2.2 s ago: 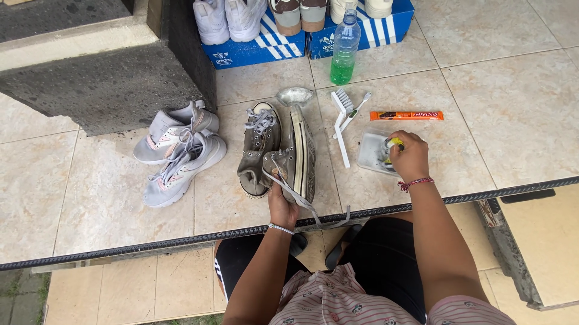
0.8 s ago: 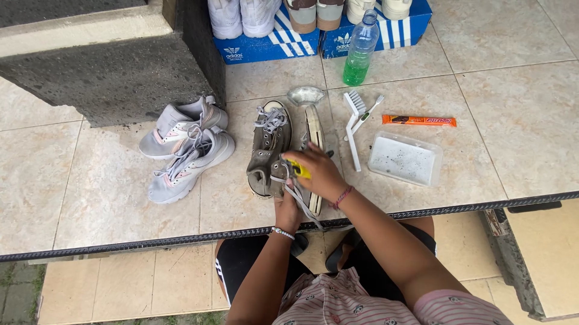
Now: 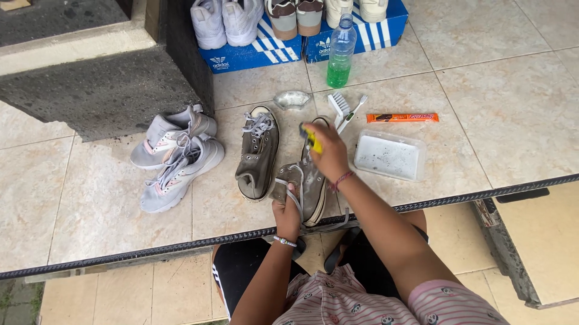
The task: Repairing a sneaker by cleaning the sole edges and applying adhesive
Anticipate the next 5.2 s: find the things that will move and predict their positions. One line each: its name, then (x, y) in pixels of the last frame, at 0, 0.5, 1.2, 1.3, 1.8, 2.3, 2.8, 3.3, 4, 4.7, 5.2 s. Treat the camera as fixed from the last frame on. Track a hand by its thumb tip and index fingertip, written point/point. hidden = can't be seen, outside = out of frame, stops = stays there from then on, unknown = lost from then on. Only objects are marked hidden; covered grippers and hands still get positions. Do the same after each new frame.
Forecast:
gray high-top sneaker with smiley patch: (310, 179) (306, 167) (304, 169) (302, 172) (303, 166) (307, 163) (308, 164) (309, 164) (307, 166) (310, 163) (305, 174)
yellow and gray cloth: (311, 139) (325, 188) (319, 212) (318, 205) (311, 182) (388, 152) (380, 152) (407, 135) (399, 138) (306, 197) (302, 137)
left hand: (290, 186)/(296, 181) (282, 179)/(291, 176) (283, 186)/(279, 187) (280, 194)/(262, 202) (316, 211)/(288, 176) (322, 206)/(301, 174) (322, 206)/(303, 175) (323, 205)/(304, 175) (323, 209)/(302, 179) (324, 217)/(297, 195) (325, 209)/(300, 183)
right hand: (315, 149)/(305, 126) (322, 199)/(315, 176) (307, 215)/(309, 201) (311, 208)/(310, 193) (305, 186)/(306, 168) (387, 157)/(381, 146) (378, 162)/(382, 149) (398, 139)/(397, 121) (394, 132)/(394, 146) (301, 202)/(295, 181) (302, 140)/(299, 120)

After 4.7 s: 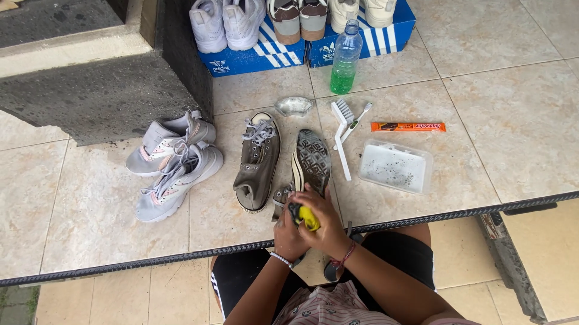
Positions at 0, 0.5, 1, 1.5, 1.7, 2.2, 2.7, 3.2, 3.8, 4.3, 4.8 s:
gray high-top sneaker with smiley patch: (309, 175) (305, 190) (308, 184) (311, 179) (311, 176) (310, 185) (309, 183) (311, 178) (309, 184) (311, 178) (310, 188)
yellow and gray cloth: (305, 216) (302, 150) (309, 133) (317, 207) (315, 194) (313, 140) (308, 130) (325, 187) (308, 128) (326, 184) (309, 139)
right hand: (299, 220)/(294, 199) (302, 152)/(299, 133) (305, 127)/(309, 123) (310, 218)/(313, 192) (308, 204)/(310, 182) (311, 141)/(328, 113) (305, 132)/(305, 121) (314, 202)/(312, 187) (308, 131)/(306, 118) (313, 206)/(309, 189) (303, 141)/(306, 128)

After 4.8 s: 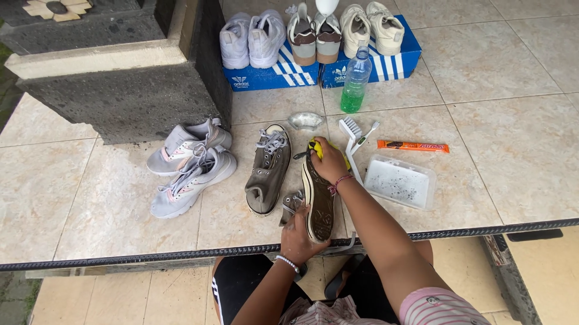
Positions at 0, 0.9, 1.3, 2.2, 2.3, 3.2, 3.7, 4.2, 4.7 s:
gray high-top sneaker with smiley patch: (317, 192) (316, 193) (318, 181) (320, 186) (318, 186) (308, 187) (295, 199) (305, 200) (308, 203)
yellow and gray cloth: (318, 148) (318, 162) (317, 215) (341, 199) (353, 193) (419, 196) (401, 178) (397, 180) (414, 173)
left hand: (328, 235)/(308, 208) (327, 234)/(308, 197) (323, 219)/(310, 195) (323, 232)/(310, 195) (318, 234)/(313, 194) (293, 231)/(314, 207) (283, 206)/(275, 196) (274, 213)/(292, 214) (276, 222)/(296, 226)
right hand: (313, 150)/(316, 138) (314, 166)/(318, 153) (316, 221)/(309, 206) (333, 197)/(337, 190) (345, 189)/(347, 185) (415, 188)/(420, 182) (403, 180)/(411, 171) (397, 188)/(409, 168) (429, 167)/(419, 166)

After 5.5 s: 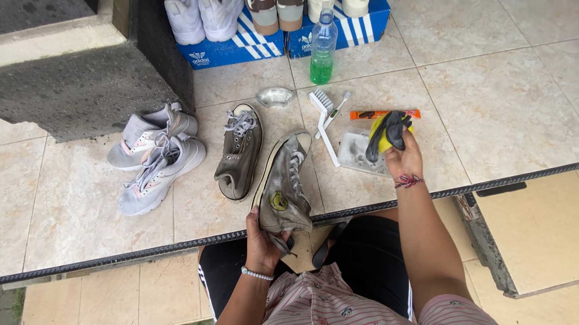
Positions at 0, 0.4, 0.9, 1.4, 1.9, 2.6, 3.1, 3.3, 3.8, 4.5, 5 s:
gray high-top sneaker with smiley patch: (284, 183) (283, 185) (286, 186) (287, 184) (285, 184) (288, 183) (286, 184) (288, 185) (284, 181) (280, 192) (289, 150)
yellow and gray cloth: (388, 133) (390, 139) (368, 127) (372, 129) (394, 126) (386, 119) (370, 126) (375, 127) (272, 200) (280, 216) (296, 193)
left hand: (255, 207)/(272, 203) (254, 209)/(271, 206) (259, 209)/(278, 205) (259, 208)/(279, 209) (256, 210)/(277, 211) (258, 209)/(279, 210) (256, 211)/(279, 211) (262, 210)/(279, 207) (263, 213)/(276, 210) (250, 214)/(264, 211) (264, 186)/(263, 175)
right hand: (403, 127)/(403, 131) (408, 132)/(398, 126) (362, 117)/(368, 125) (365, 116)/(370, 121) (410, 120)/(389, 125) (379, 123)/(380, 116) (365, 120)/(365, 122) (370, 115)/(369, 122) (267, 207)/(262, 191) (274, 226)/(270, 206) (288, 199)/(292, 191)

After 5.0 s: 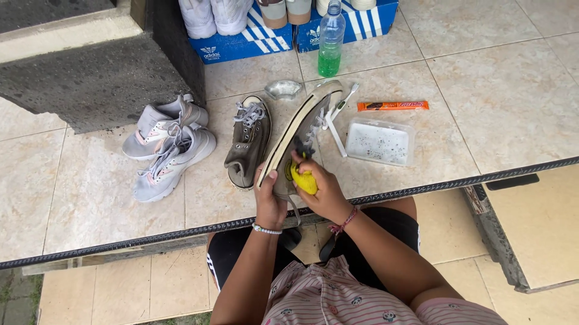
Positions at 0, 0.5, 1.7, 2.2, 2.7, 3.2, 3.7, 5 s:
gray high-top sneaker with smiley patch: (297, 137) (295, 138) (291, 172) (284, 172) (281, 175) (281, 174) (285, 152) (287, 142)
yellow and gray cloth: (304, 178) (390, 135) (369, 140) (378, 129) (387, 123) (378, 134) (391, 130) (392, 129)
left hand: (273, 172)/(271, 162) (279, 184)/(253, 157) (260, 197)/(266, 183) (251, 201)/(258, 187) (252, 201)/(261, 192) (252, 197)/(253, 187) (258, 170)/(258, 166) (257, 161)/(266, 155)
right hand: (296, 183)/(300, 175) (381, 133)/(392, 117) (365, 156)/(384, 120) (379, 140)/(381, 130) (387, 131)/(385, 122) (381, 127)/(373, 118) (376, 129)/(384, 121) (404, 104)/(402, 115)

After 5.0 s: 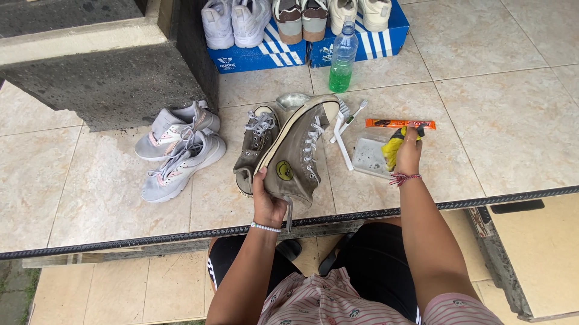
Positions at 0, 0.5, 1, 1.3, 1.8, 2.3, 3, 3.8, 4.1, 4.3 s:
gray high-top sneaker with smiley patch: (296, 152) (315, 159) (307, 158) (307, 144) (316, 180) (310, 171) (304, 164) (302, 157) (313, 156) (311, 138)
yellow and gray cloth: (398, 146) (333, 135) (370, 119) (298, 181) (354, 125) (340, 185) (324, 208) (337, 206) (328, 132) (307, 178)
left hand: (267, 167)/(275, 162) (289, 174)/(298, 169) (268, 178)/(283, 171) (271, 171)/(285, 164) (278, 192)/(293, 184) (286, 198)/(276, 182) (265, 192)/(281, 180) (264, 185)/(284, 174) (278, 181)/(297, 172) (275, 166)/(296, 158)
right hand: (411, 123)/(409, 133) (326, 139)/(332, 114) (368, 119)/(381, 96) (297, 193)/(286, 177) (339, 132)/(350, 112) (328, 205)/(342, 172) (324, 229)/(329, 200) (346, 228)/(338, 193) (313, 143)/(326, 130) (293, 191)/(303, 180)

